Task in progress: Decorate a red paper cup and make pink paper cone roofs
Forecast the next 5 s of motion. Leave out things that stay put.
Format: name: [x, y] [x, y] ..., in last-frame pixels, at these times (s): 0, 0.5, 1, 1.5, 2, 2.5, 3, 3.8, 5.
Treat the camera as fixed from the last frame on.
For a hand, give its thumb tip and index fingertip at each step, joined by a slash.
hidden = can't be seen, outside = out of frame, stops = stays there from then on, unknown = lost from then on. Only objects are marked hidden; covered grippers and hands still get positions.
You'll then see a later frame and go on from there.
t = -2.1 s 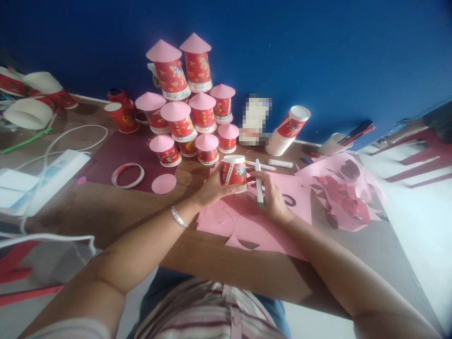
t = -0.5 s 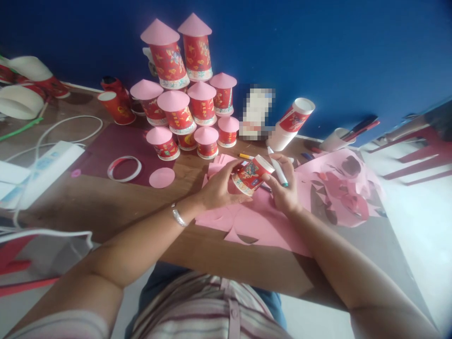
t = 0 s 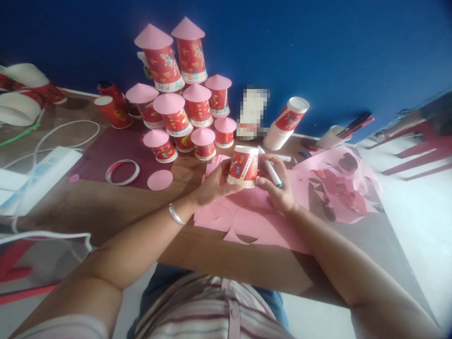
short red patterned paper cup: [244, 167] [237, 173] [237, 170] [237, 172] [233, 173] [233, 170] [234, 168] [230, 166] [236, 169]
white marker with green end: [271, 169] [259, 176] [263, 177] [262, 179] [258, 190] [256, 191] [257, 190] [275, 190] [262, 205]
left hand: [244, 188]/[243, 163] [247, 189]/[249, 168] [236, 176]/[238, 161] [237, 178]/[240, 165] [239, 186]/[239, 170] [239, 182]/[241, 171] [240, 183]/[242, 166] [237, 179]/[232, 160] [247, 186]/[236, 164]
right hand: [258, 179]/[261, 158] [249, 187]/[250, 168] [251, 184]/[254, 169] [255, 182]/[252, 175] [255, 188]/[244, 188] [254, 188]/[243, 186] [252, 187]/[244, 186] [258, 183]/[255, 172] [249, 194]/[245, 192]

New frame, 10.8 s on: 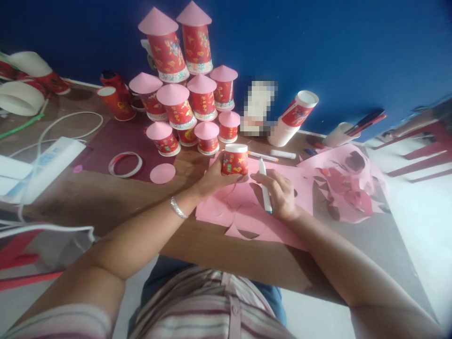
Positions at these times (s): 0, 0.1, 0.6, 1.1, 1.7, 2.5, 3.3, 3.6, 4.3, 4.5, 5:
white marker with green end: [265, 186] [264, 185] [264, 184] [261, 183] [262, 183] [262, 200] [266, 197] stops
right hand: [254, 184]/[250, 175] [250, 186]/[250, 175] [253, 182]/[250, 173] [247, 185]/[248, 172] [252, 181]/[250, 171] [249, 192]/[245, 184] [253, 188]/[250, 183] stops

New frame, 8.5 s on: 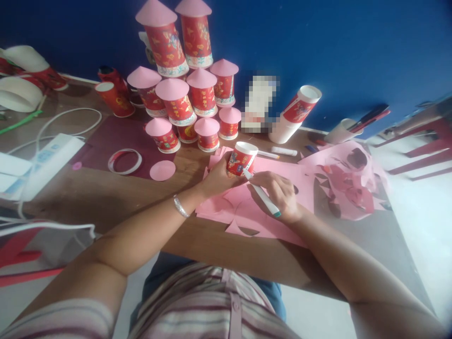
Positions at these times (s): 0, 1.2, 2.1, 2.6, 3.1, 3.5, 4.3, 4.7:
short red patterned paper cup: [242, 159] [240, 158] [240, 158] [236, 156] [236, 156] [239, 159] [242, 173] [240, 183]
white marker with green end: [263, 195] [267, 195] [264, 196] [269, 192] [268, 193] [272, 174] [265, 167] [263, 174]
left hand: [256, 181]/[243, 159] [251, 177]/[241, 157] [253, 178]/[241, 157] [246, 171]/[243, 162] [245, 173]/[243, 160] [251, 178]/[240, 156] [251, 189]/[250, 163] [231, 153]/[243, 158]
right hand: [250, 187]/[249, 184] [254, 187]/[252, 184] [251, 188]/[248, 185] [257, 185]/[254, 177] [256, 187]/[252, 176] [258, 177]/[257, 166] [246, 186]/[253, 162] [256, 171]/[251, 159]

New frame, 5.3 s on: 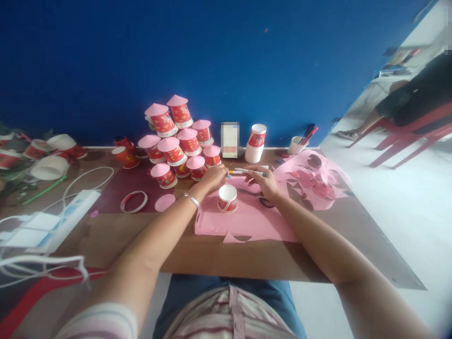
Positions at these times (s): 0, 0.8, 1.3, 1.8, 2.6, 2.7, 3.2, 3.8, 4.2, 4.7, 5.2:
white marker with green end: [250, 171] [243, 173] [244, 172] [241, 175] [240, 175] [240, 175] [240, 175] [240, 175] [240, 175] [240, 175] hidden
white marker cap: [261, 167] [261, 167] [261, 167] [261, 167] [261, 167] [261, 167] [261, 167] [261, 167] [261, 167] [260, 168] [238, 177]
left hand: [226, 179]/[229, 178] [231, 177]/[231, 175] [233, 177]/[231, 176] [231, 176]/[229, 176] [228, 179]/[229, 178] [228, 178]/[230, 178] [225, 178]/[228, 178] [225, 178]/[228, 179] [223, 177]/[228, 178] [213, 174]/[216, 171] [235, 179]/[234, 171]
right hand: [248, 171]/[245, 171] [247, 171]/[248, 174] [245, 171]/[246, 171] [248, 172]/[246, 175] [248, 182]/[248, 181] [250, 181]/[249, 180] [247, 182]/[247, 185] [247, 181]/[249, 186] [261, 170]/[258, 170] [264, 167]/[260, 166] [248, 171]/[243, 174]

